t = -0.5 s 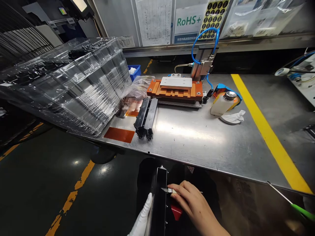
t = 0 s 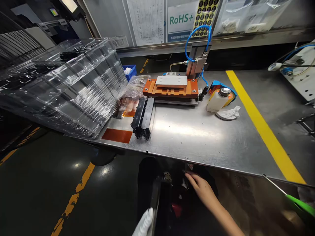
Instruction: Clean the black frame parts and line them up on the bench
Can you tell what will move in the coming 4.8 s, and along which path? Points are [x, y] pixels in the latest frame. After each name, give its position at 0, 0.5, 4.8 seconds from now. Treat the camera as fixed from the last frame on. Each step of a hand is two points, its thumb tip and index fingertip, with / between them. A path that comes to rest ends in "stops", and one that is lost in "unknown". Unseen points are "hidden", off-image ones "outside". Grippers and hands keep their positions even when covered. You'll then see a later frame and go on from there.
black plastic frame housing: [157, 210] [155, 206] [125, 183]
metal utility knife: [187, 173] [170, 189] [168, 189]
left hand: [153, 204]/[159, 201] [152, 196]/[159, 194] [114, 182]/[124, 169]
right hand: [185, 175]/[182, 175] [172, 192]/[169, 198] [171, 196]/[167, 185]

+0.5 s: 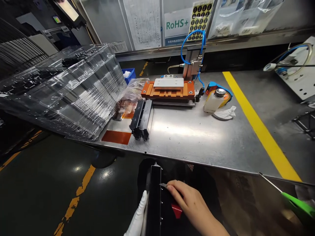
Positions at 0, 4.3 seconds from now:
black plastic frame housing: [154, 205] [124, 182]
left hand: [150, 194]/[158, 192] [113, 181]/[124, 168]
right hand: [169, 190]/[166, 196] [168, 194]/[165, 184]

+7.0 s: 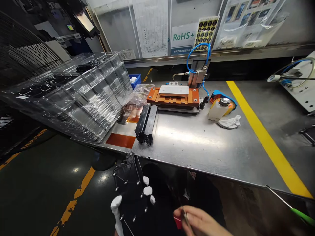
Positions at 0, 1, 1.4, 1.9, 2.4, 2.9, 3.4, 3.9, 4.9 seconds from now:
black plastic frame housing: [135, 200] [164, 212] [166, 212] [161, 201] [161, 196] [163, 201] [165, 203] [160, 195] [148, 199]
metal utility knife: [187, 221] [185, 190] [188, 180] [193, 194] [189, 201] [186, 209] [191, 212] [188, 195] [180, 200]
left hand: [123, 197]/[140, 180] [161, 220]/[158, 190] [159, 211]/[160, 189] [151, 202]/[154, 181] [155, 204]/[153, 181] [157, 211]/[156, 183] [159, 210]/[158, 184] [153, 203]/[158, 180] [141, 202]/[157, 183]
right hand: [181, 212]/[170, 215] [179, 196]/[180, 197] [190, 186]/[181, 188] [191, 183]/[181, 182] [187, 205]/[180, 209] [185, 212]/[183, 223] [183, 217]/[188, 223] [190, 201]/[184, 211] [182, 203]/[174, 196]

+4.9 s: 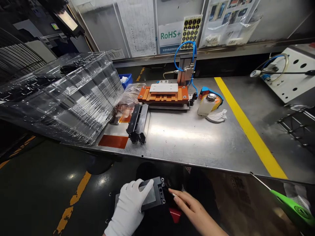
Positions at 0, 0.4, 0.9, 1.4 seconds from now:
black plastic frame housing: [143, 196] [137, 199] [138, 200] [141, 196]
metal utility knife: [173, 193] [181, 192] [181, 189] [177, 209]
left hand: [136, 199]/[151, 179] [134, 201]/[152, 183] [136, 208]/[157, 193] [137, 205]/[157, 184]
right hand: [174, 196]/[168, 191] [177, 195]/[169, 185] [177, 195]/[168, 187] [171, 204]/[174, 222]

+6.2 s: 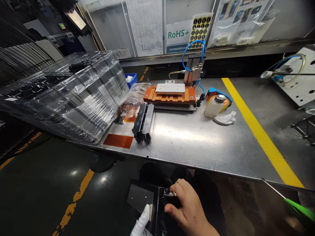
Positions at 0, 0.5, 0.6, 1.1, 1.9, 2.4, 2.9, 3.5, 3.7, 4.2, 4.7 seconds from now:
black plastic frame housing: hidden hidden hidden [146, 196] [143, 192] [144, 192] [129, 193] [119, 203] [121, 201] [124, 199] [127, 191]
metal utility knife: [173, 194] [175, 191] [174, 192] [170, 203] [170, 202] [170, 208] [167, 192] [162, 205] [167, 193] [188, 187] [186, 186]
right hand: [167, 211]/[171, 197] [169, 207]/[172, 196] [170, 206]/[172, 197] [171, 201]/[170, 209] [162, 221]/[167, 210] [160, 213]/[170, 214] [168, 198]/[162, 199] [158, 203]/[156, 216] [168, 196]/[162, 199] [162, 196]/[170, 191] [161, 196]/[172, 193]

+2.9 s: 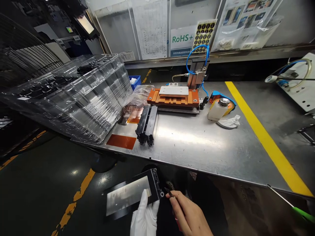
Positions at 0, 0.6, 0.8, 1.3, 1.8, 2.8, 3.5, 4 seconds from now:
black plastic frame housing: [132, 194] [122, 203] [124, 201] [127, 200] [130, 192] [134, 189] [130, 191] [140, 186]
metal utility knife: [171, 194] [166, 207] [170, 195] [192, 190] [190, 189] [193, 191] stops
left hand: [147, 193]/[150, 188] [151, 201]/[150, 196] [156, 204]/[148, 193] [150, 199]/[148, 194] [159, 205]/[151, 192] [157, 206]/[149, 192] [155, 198]/[152, 190] [160, 196]/[158, 193]
right hand: [172, 201]/[165, 201] [162, 205]/[159, 218] [172, 199]/[165, 201] [165, 198]/[173, 193] [164, 198]/[175, 195] [169, 206]/[180, 199] [167, 209]/[177, 200] [167, 213]/[179, 204]

